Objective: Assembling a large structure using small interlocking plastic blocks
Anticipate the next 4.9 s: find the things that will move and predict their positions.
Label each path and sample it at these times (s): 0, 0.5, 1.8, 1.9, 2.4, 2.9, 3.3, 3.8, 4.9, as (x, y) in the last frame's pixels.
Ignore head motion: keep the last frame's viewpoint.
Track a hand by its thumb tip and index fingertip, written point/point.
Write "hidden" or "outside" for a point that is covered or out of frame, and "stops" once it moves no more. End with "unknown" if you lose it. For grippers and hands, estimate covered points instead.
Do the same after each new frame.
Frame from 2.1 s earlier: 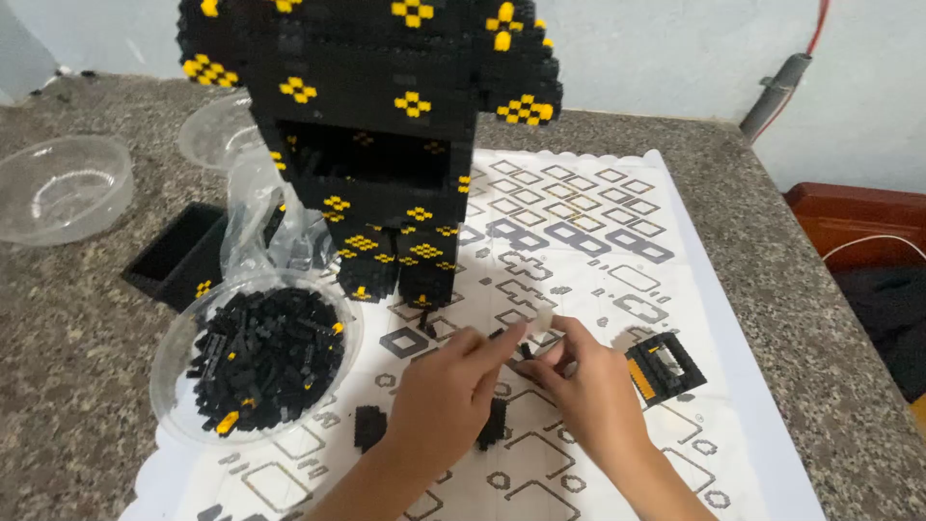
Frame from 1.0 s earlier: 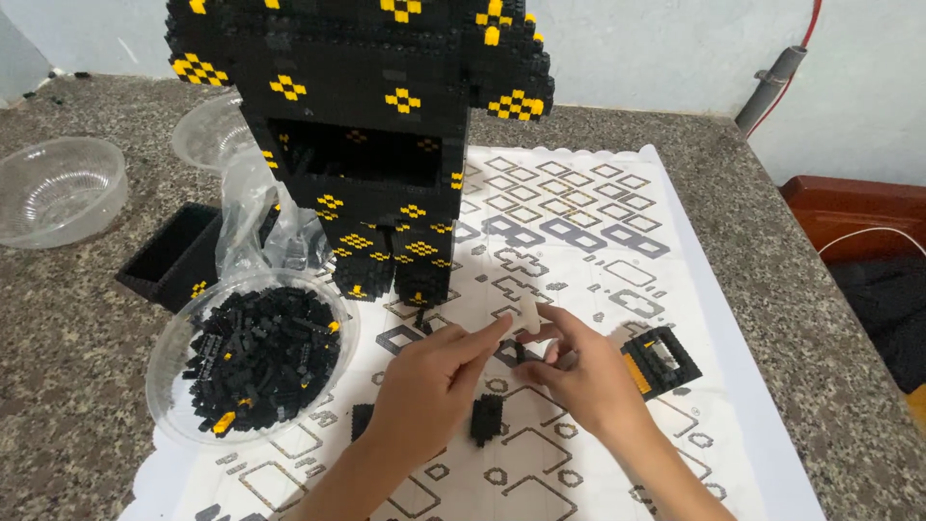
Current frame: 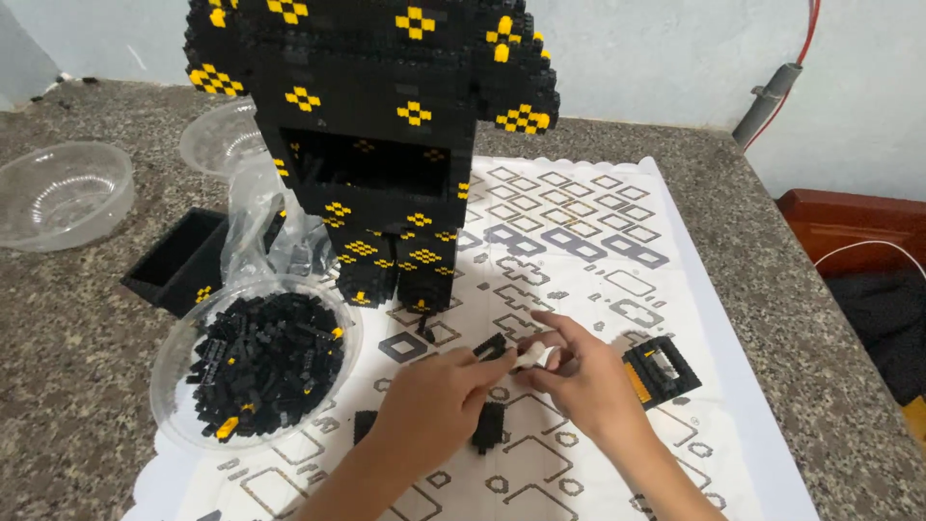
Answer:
small white plastic hammer tool: (527, 357) (533, 343) (467, 325) (467, 326) (464, 316) stops
left hand: (480, 383)/(514, 354) (495, 371)/(527, 339) (432, 373)/(465, 330) (437, 369)/(467, 329) (328, 273)/(355, 262) (287, 338)/(306, 337) (267, 341)/(319, 327) (226, 364)/(282, 316) (301, 335)/(311, 317)
right hand: (524, 377)/(528, 321) (516, 377)/(527, 318) (515, 367)/(521, 326) (522, 364)/(520, 326) (534, 372)/(514, 330) stops

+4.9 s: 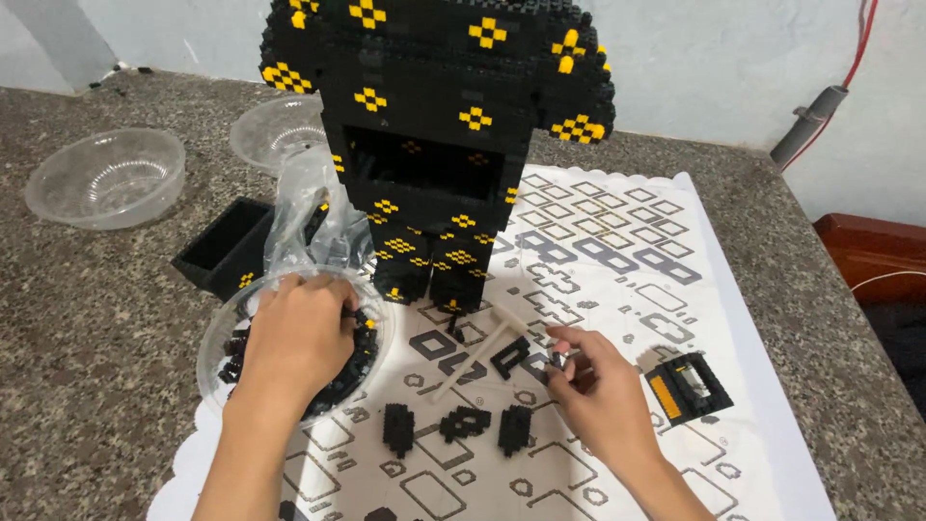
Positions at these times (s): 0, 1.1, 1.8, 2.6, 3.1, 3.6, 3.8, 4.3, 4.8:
tiny black and grey block assembly: (560, 359) (535, 358) (525, 358) (526, 358) (526, 362) (526, 366) (526, 366) (531, 366) (543, 363)
left hand: (338, 326)/(348, 310) (516, 352)/(531, 343) (520, 346)/(528, 337) (521, 349)/(526, 340) (521, 351)/(529, 345) (520, 355)/(525, 352) (519, 357)/(525, 352) (531, 367)/(524, 361) (525, 361)/(533, 331)
right hand: (557, 376)/(543, 336) (530, 376)/(528, 358) (527, 381)/(524, 354) (526, 379)/(525, 357) (526, 385)/(526, 361) (525, 386)/(525, 365) (528, 386)/(526, 366) (528, 385)/(540, 352) (537, 381)/(537, 348)

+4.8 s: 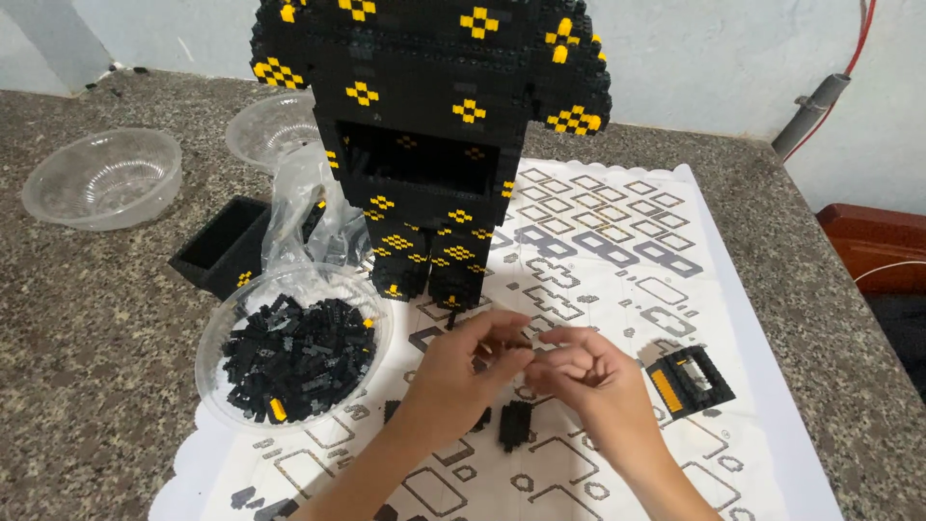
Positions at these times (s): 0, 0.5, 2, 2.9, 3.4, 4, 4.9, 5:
small white plastic hammer tool: (502, 321) (502, 327) (551, 344) (555, 354) (547, 366) (541, 346) (545, 344) (551, 342)
tiny black and grey block assembly: (543, 357) (554, 354) (544, 366) (548, 371) (557, 371) (550, 367) stops
left hand: (524, 355)/(532, 325) (463, 374)/(492, 330) (524, 365)/(539, 349) (535, 368)/(545, 373) (524, 379)/(535, 374) (522, 362)/(522, 370) (524, 361)/(531, 357) (535, 363)/(549, 342)
right hand: (537, 375)/(536, 342) (566, 366)/(550, 347) (543, 387)/(544, 343) stops

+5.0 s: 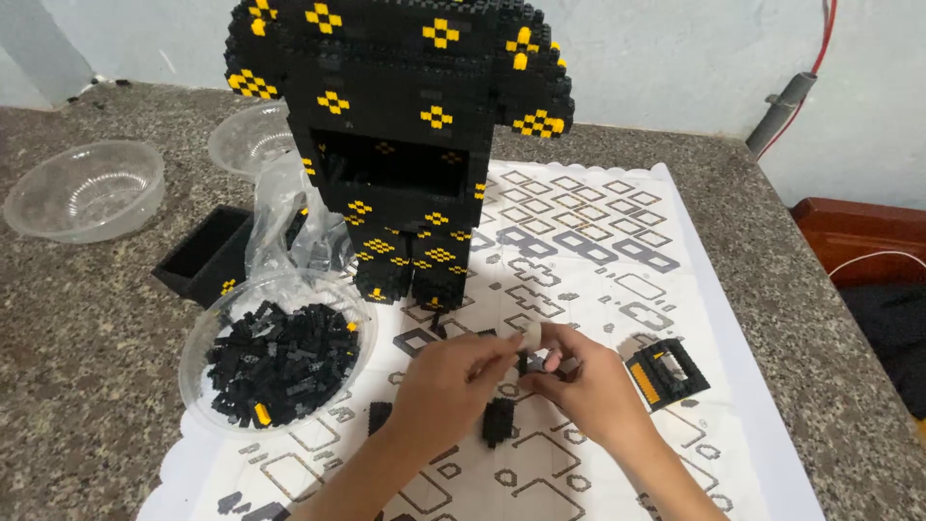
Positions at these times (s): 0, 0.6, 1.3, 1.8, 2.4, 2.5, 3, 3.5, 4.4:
small white plastic hammer tool: (527, 339) (499, 346) (497, 349) (491, 348) (495, 346) (496, 346) (496, 345) (463, 361) (463, 361)
tiny black and grey block assembly: (528, 362) (534, 359) (526, 356) (538, 335) (532, 334) (532, 334) (530, 335) (528, 336) (521, 338)
left hand: (511, 359)/(525, 338) (482, 344)/(479, 350) (481, 353)/(465, 363) (487, 362)/(461, 372) (496, 356)/(469, 370) (496, 351)/(462, 375) (480, 355)/(498, 352) (471, 323)/(469, 345) (307, 342)/(330, 324)
right hand: (523, 383)/(526, 346) (520, 380)/(529, 328) (533, 359)/(524, 341) (533, 346)/(529, 327) (533, 349)/(535, 318) (533, 349)/(535, 319) (531, 350)/(531, 325) (527, 350)/(527, 329) (524, 352)/(523, 329)

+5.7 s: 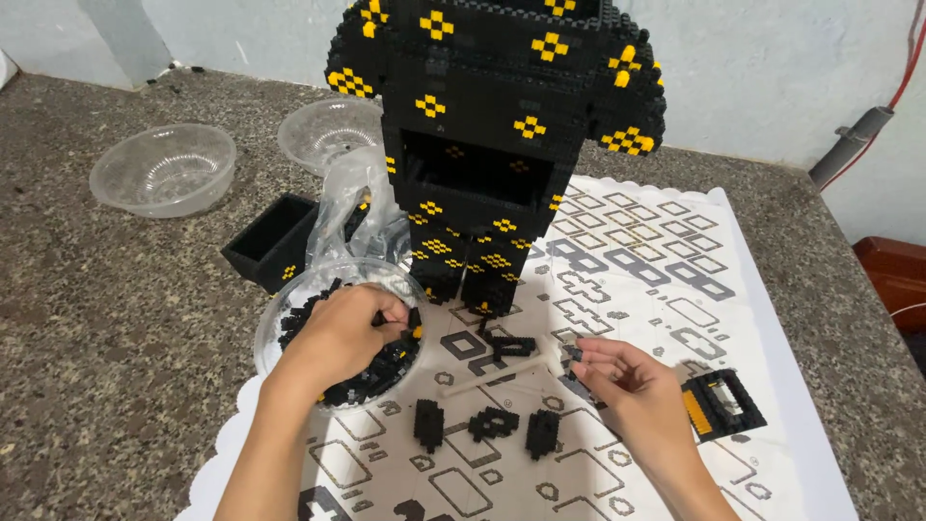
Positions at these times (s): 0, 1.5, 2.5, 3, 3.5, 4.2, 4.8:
clear plastic bowl of black and yellow blocks: (340, 337) (369, 347) stops
left hand: (401, 329)/(400, 336) (395, 318)/(414, 314) (403, 340)/(408, 353) (416, 307)/(405, 330) (535, 338)/(542, 320) (574, 363)/(582, 357) (562, 353)/(574, 345)

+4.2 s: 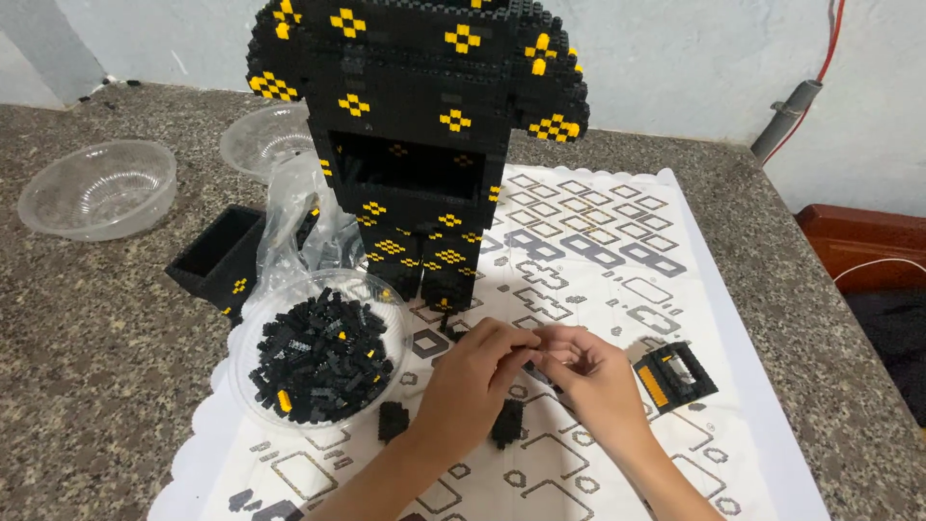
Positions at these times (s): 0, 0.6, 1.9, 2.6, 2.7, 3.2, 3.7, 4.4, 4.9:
small white plastic hammer tool: (472, 359) (472, 359) (472, 359) (472, 359) (472, 359) (472, 359) (472, 359) (472, 359) (505, 352)
tiny black and grey block assembly: (537, 350) (536, 338) (532, 349) (530, 368) (531, 368) (532, 368) (532, 369) (532, 372) (538, 358)
left hand: (526, 350)/(535, 344) (514, 341)/(527, 332) (519, 340)/(531, 341) (524, 359)/(529, 357) (525, 358)/(528, 358) (526, 361)/(531, 359) (528, 362)/(532, 358) (525, 366)/(529, 364) (497, 363)/(489, 348)
right hand: (536, 357)/(529, 337) (541, 348)/(534, 328) (542, 366)/(537, 342) (539, 381)/(533, 349) (540, 379)/(533, 350) (537, 380)/(533, 352) (536, 383)/(532, 353) (534, 387)/(531, 354) (555, 371)/(547, 359)

